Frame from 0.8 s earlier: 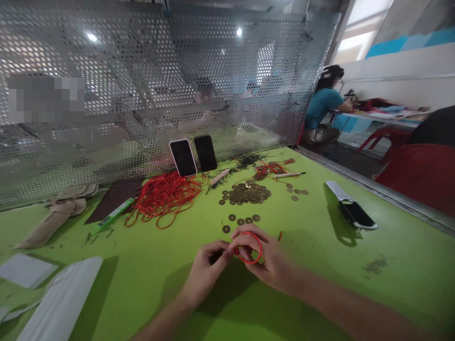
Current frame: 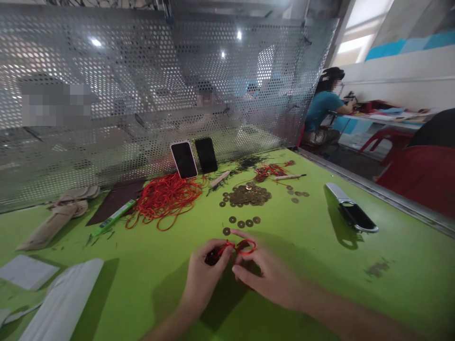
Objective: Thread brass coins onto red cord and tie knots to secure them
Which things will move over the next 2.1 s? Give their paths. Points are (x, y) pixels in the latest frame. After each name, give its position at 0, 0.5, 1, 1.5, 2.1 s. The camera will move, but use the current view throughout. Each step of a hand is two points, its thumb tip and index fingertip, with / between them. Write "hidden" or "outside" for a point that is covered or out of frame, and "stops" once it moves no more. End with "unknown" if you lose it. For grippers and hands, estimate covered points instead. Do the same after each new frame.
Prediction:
red cord with threaded brass coins: (230, 248) (231, 252) (232, 259) stops
left hand: (232, 249)/(233, 248) (234, 256)/(236, 253) (231, 262)/(235, 265) (234, 258)/(237, 258) (233, 259)/(237, 260)
right hand: (236, 269)/(239, 281) (239, 256)/(238, 259) (241, 246)/(235, 245) (240, 261)/(235, 260) (243, 257)/(236, 259)

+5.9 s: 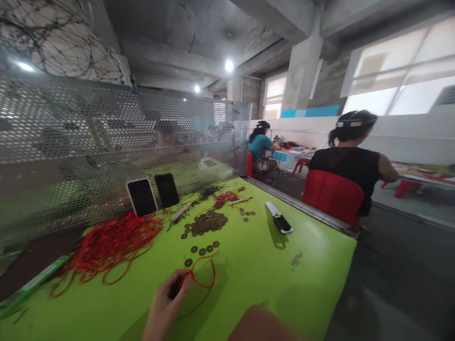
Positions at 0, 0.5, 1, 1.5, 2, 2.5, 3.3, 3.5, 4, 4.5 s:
red cord with threaded brass coins: (188, 274) (184, 273) (180, 269) (183, 271) (191, 275) (190, 270) (190, 274) (192, 276) stops
left hand: (193, 276)/(194, 276) (189, 274)/(193, 273) (182, 271)/(185, 270) (186, 271)/(189, 268) (195, 280)/(197, 273) (194, 278)/(196, 270) (192, 280)/(191, 274) (191, 282)/(190, 275) (192, 280)/(192, 273) (194, 282)/(196, 275)

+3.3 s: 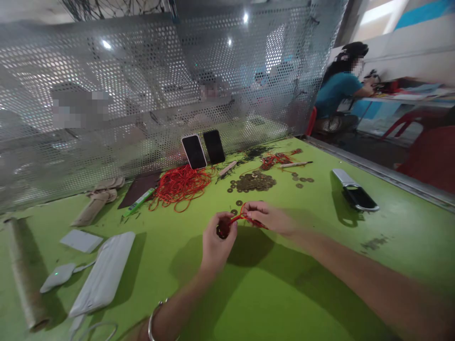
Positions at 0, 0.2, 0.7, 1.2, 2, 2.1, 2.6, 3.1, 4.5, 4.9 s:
red cord with threaded brass coins: (234, 220) (236, 222) (237, 221) (239, 222) (241, 220) (241, 221) (240, 221) (240, 222) (239, 223) (241, 226)
left hand: (236, 225)/(235, 219) (235, 226)/(234, 221) (237, 225)/(236, 219) (238, 227)/(239, 221) (234, 225)/(238, 218) (235, 226)/(238, 220) (236, 228)/(238, 221) (236, 227)/(238, 221) (241, 227)/(245, 226) (241, 230)/(244, 233)
right hand: (245, 215)/(245, 220) (244, 214)/(244, 220) (243, 217)/(247, 223) (243, 220)/(246, 224) (247, 223)/(250, 221) (248, 224)/(251, 223) (248, 222)/(248, 220) (246, 219)/(248, 216) (243, 222)/(244, 230) (249, 204)/(249, 215)

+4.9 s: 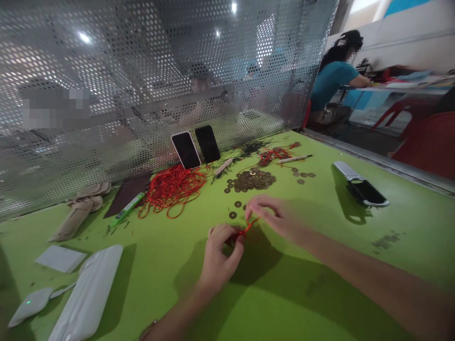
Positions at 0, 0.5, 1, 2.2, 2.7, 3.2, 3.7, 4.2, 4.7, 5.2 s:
red cord with threaded brass coins: (241, 233) (237, 235) (237, 235) (245, 233) (230, 222) (225, 219) (228, 223) (217, 230) (214, 243) (217, 256)
left hand: (241, 237)/(244, 239) (239, 237)/(243, 238) (239, 236)/(243, 234) (246, 237)/(248, 238) (233, 226)/(235, 225) (228, 223)/(230, 220) (225, 223)/(230, 224) (216, 228)/(219, 227) (216, 248)/(218, 243) (217, 264)/(218, 248)
right hand: (249, 208)/(249, 220) (244, 238)/(239, 236) (244, 239)/(239, 233) (256, 196)/(255, 200) (243, 219)/(242, 220) (243, 234)/(259, 243) (245, 234)/(260, 242) (238, 233)/(236, 237) (213, 239)/(213, 237) (219, 250)/(219, 253)

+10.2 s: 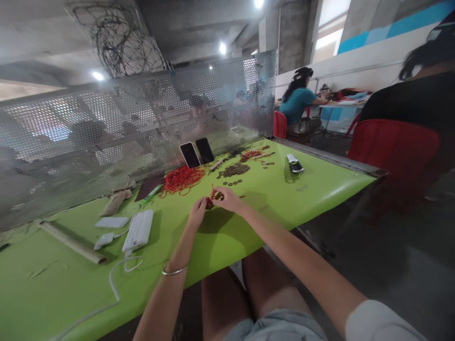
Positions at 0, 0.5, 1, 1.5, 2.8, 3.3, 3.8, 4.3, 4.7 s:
left hand: (209, 198)/(213, 202) (209, 198)/(212, 199) (208, 199)/(212, 197) (209, 199)/(210, 203) (207, 197)/(208, 195) (212, 200)/(212, 199) stops
right hand: (212, 201)/(212, 200) (214, 201)/(214, 200) (212, 200)/(214, 199) (210, 196)/(209, 194) (209, 197)/(209, 203) (210, 196)/(209, 200) (214, 188)/(212, 197) (209, 199)/(207, 198) (209, 200)/(206, 199)

